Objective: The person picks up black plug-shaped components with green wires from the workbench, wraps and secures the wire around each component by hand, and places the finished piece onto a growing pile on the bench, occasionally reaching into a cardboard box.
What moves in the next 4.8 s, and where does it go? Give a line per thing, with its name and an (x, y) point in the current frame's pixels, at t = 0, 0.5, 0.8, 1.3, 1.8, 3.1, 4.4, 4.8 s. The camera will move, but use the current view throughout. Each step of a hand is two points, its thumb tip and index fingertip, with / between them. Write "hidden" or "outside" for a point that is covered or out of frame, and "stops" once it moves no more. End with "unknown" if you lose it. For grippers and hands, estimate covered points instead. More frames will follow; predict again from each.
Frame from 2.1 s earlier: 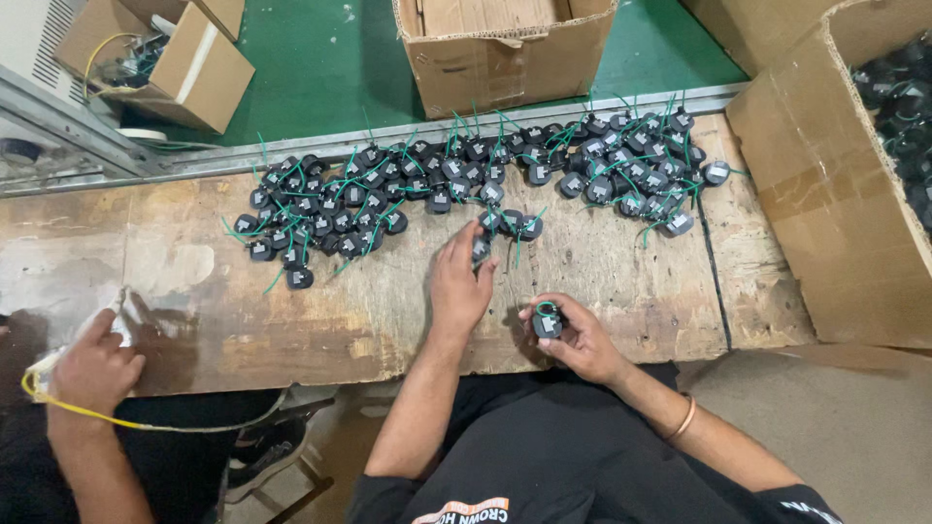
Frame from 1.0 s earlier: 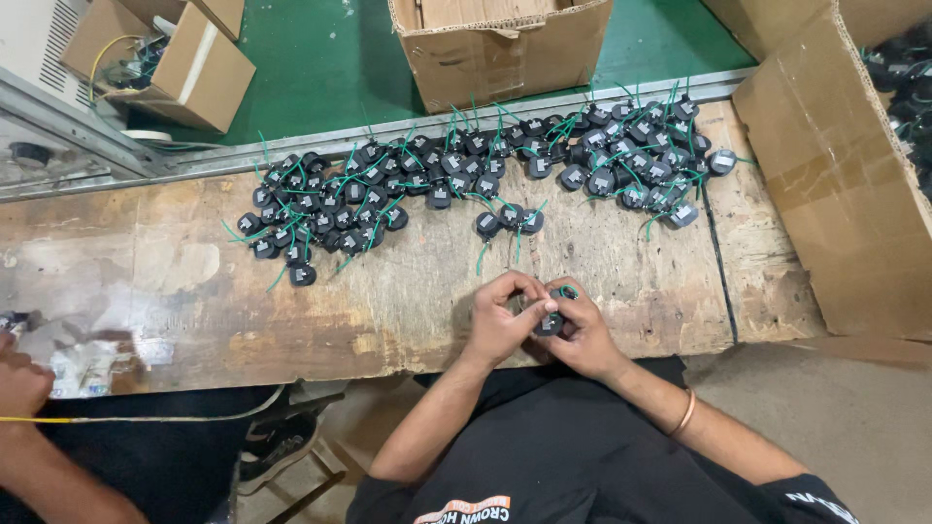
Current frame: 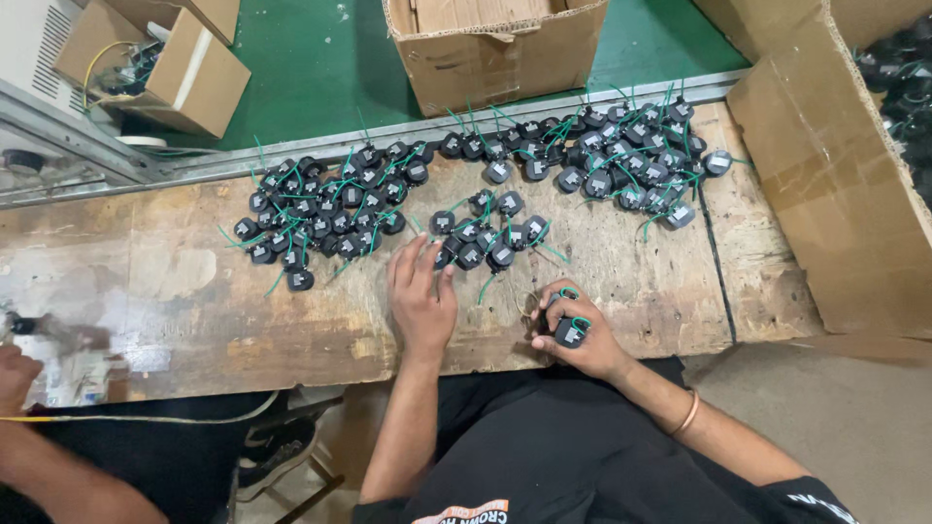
bunch of black components with coiled green wires: (565, 326) (567, 326) (567, 327) (569, 322) (559, 334) (574, 307) (574, 317) (572, 319)
black component with green wire: (443, 258) (439, 260) (439, 274) (505, 308) (541, 329) (572, 302) stops
black component with green wire: (453, 245) (453, 245) (453, 245) (453, 245) (453, 245) (452, 249) (548, 336) (553, 335)
black component with green wire: (469, 256) (469, 256) (469, 256) (469, 256) (469, 256) (469, 256) (469, 256) (479, 277)
left hand: (448, 268)/(437, 244) (446, 267)/(441, 256) (453, 279)/(438, 250) (519, 322)/(493, 293) (528, 310)/(506, 274) (441, 265)/(431, 258) (542, 327)/(530, 318) (511, 282)/(501, 273)
right hand: (534, 344)/(557, 334) (537, 342)/(557, 332) (536, 342)/(556, 333) (539, 335)/(540, 297) (537, 348)/(536, 311) (577, 320)/(561, 293) (564, 332)/(553, 306) (569, 331)/(556, 304)

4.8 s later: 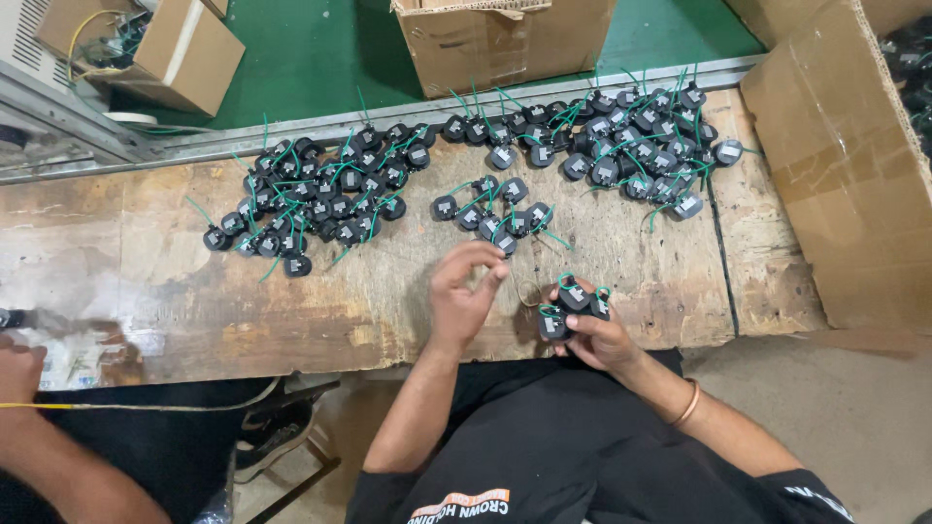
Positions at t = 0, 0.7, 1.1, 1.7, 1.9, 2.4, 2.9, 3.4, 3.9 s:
bunch of black components with coiled green wires: (572, 309) (571, 297) (573, 303) (571, 308) (570, 310) (562, 307) (550, 301) (565, 298) (571, 301)
black component with green wire: (553, 325) (549, 297) hidden hidden hidden hidden hidden hidden hidden
black component with green wire: (483, 268) (500, 308) (547, 329) (545, 332) (544, 331) (541, 330) hidden hidden hidden
black component with green wire: (444, 208) (444, 208) (444, 208) (444, 208) (444, 208) (477, 263) (513, 322) (543, 305) hidden
left hand: (513, 271)/(502, 262) (510, 317)/(500, 291) (558, 319)/(543, 295) (550, 318)/(531, 311) (549, 318)/(531, 309) (458, 239)/(449, 202) (505, 306)/(499, 294) (533, 313)/(535, 300) (555, 306)/(552, 295)
right hand: (570, 321)/(557, 293) (574, 312)/(562, 278) (560, 333)/(556, 287) (558, 335)/(562, 291) (557, 333)/(559, 290) (566, 321)/(553, 277) (561, 321)/(545, 257) (552, 325)/(553, 263) (543, 337)/(552, 269)

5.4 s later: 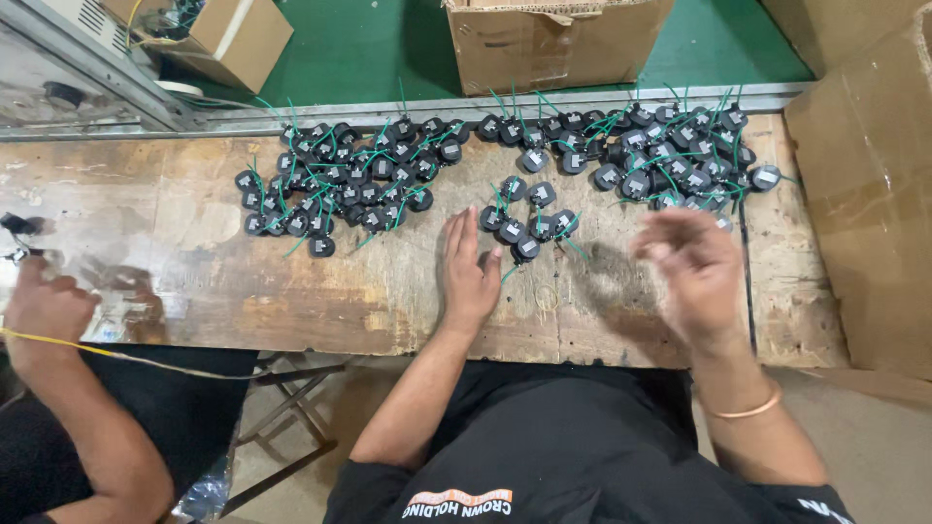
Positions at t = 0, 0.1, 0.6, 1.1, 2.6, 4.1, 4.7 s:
black component with green wire: (491, 218) (491, 218) (485, 249) (551, 324) (566, 319) hidden hidden
black component with green wire: (511, 230) (511, 230) (511, 230) (511, 230) (475, 251) (565, 325) hidden
black component with green wire: (513, 188) (513, 188) (513, 188) (513, 188) (513, 188) (459, 220) (560, 321)
left hand: (498, 251)/(472, 208) (508, 246)/(478, 196) (491, 256)/(486, 244) (547, 311)/(547, 305) (464, 243)/(465, 231) (460, 216)/(466, 209) (545, 324)/(545, 311)
right hand: (659, 255)/(666, 232) (578, 311)/(571, 282) (561, 329)/(562, 286) (542, 337)/(543, 306) (545, 329)/(544, 304) (541, 332)/(533, 311) (548, 340)/(550, 306)

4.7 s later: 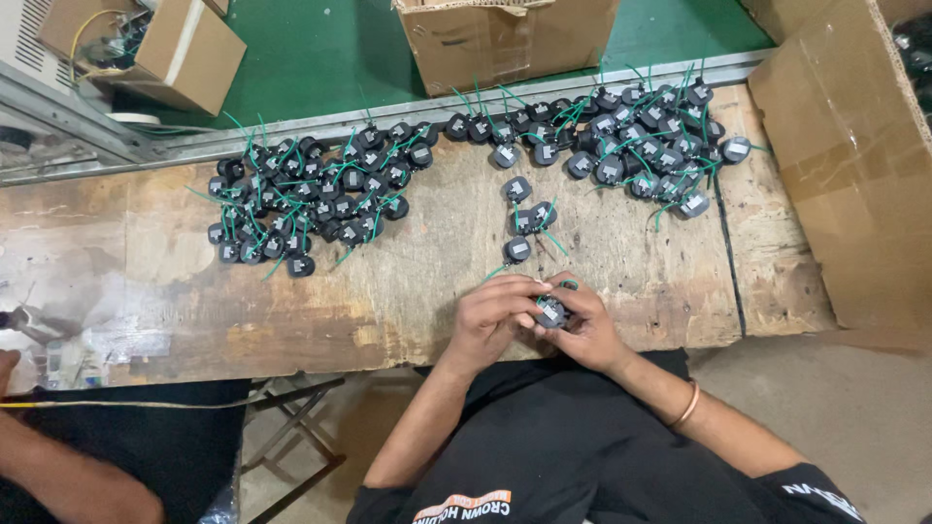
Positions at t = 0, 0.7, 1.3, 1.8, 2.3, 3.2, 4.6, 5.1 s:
black component with green wire: (550, 313) (566, 325) (557, 331) (557, 331) (571, 331) hidden hidden hidden
black component with green wire: (515, 250) (515, 250) (532, 320) (529, 320) (543, 325) hidden hidden hidden
black component with green wire: (515, 189) (515, 189) (515, 189) (515, 189) (515, 189) (542, 308) hidden hidden
black component with green wire: (520, 221) (520, 221) (520, 221) (520, 221) (520, 221) (520, 221) (553, 306) (558, 306)
bunch of black components with coiled green wires: (555, 310) (562, 319) (549, 324) (544, 326) (556, 325) (566, 298) (571, 290) (576, 290)
left hand: (535, 317)/(534, 305) (482, 276)/(479, 272) (526, 289)/(529, 287) (519, 326)/(510, 316) (492, 230)/(501, 205) (517, 280)/(525, 273) (548, 298)/(544, 285) (541, 308)/(542, 294)
right hand: (541, 331)/(539, 298) (533, 335)/(555, 320) (524, 344)/(524, 298) (523, 343)/(524, 308) (534, 353)/(533, 322) (557, 313)/(551, 275) (564, 314)/(563, 269) (567, 313)/(569, 269)

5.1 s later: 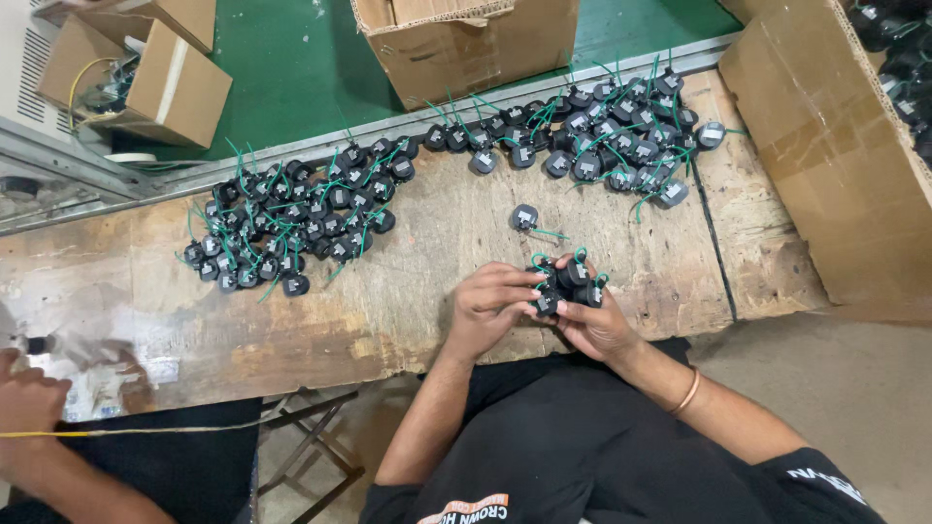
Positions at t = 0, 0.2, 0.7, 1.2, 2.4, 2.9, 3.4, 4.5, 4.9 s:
black component with green wire: (545, 304) (539, 315) (542, 325) hidden hidden hidden hidden hidden hidden
black component with green wire: (524, 217) (524, 217) (531, 216) (477, 257) hidden hidden hidden hidden hidden
bunch of black components with coiled green wires: (569, 287) (567, 294) (565, 302) (559, 290) (563, 287) (557, 288) (830, 130) hidden hidden
heap of black components with green wires: hidden hidden (320, 215) (320, 215) (320, 215) (320, 215) (320, 215) (327, 214) (382, 216)
black component with green wire: hidden hidden hidden hidden hidden hidden hidden (360, 266) (400, 281)
left hand: (535, 307)/(534, 294) (540, 301)/(523, 290) (527, 259)/(549, 211) (478, 238)/(479, 216) (544, 305)/(532, 296) (522, 284)/(501, 280) (497, 266)/(486, 261) (345, 171)/(289, 149) (410, 188)/(374, 163)
right hand: (562, 310)/(561, 266) (556, 322)/(558, 278) (567, 324)/(557, 284) (562, 311)/(550, 262) (546, 314)/(554, 256) (547, 317)/(550, 258) (849, 148)/(859, 109) (553, 315)/(540, 289) (542, 319)/(531, 297)

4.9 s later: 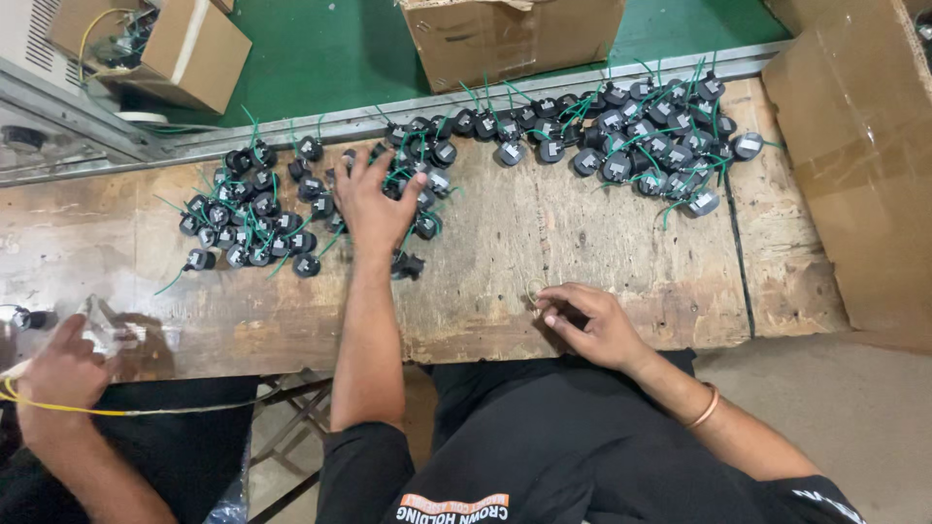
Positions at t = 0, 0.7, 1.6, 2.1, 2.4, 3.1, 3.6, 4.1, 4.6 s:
heap of black components with green wires: (400, 201) (452, 196) stops
black component with green wire: (409, 268) (450, 301) (450, 301) (457, 301) (462, 306) (537, 334) (534, 339) (544, 330) (540, 333)
left hand: (428, 174)/(393, 145) (284, 179)/(255, 170) (409, 219)/(398, 199) (461, 306)/(435, 289) (482, 299)/(458, 294) (523, 316)/(533, 314) (537, 343)/(518, 336) (388, 283)/(380, 269) (407, 277)/(397, 261)
right hand: (552, 319)/(542, 296) (554, 317)/(547, 300) (551, 318)/(544, 304) (530, 357)/(521, 346) (529, 346)/(520, 334) (532, 349)/(520, 305) (531, 356)/(523, 332) (536, 339)/(510, 314) (531, 342)/(510, 329)

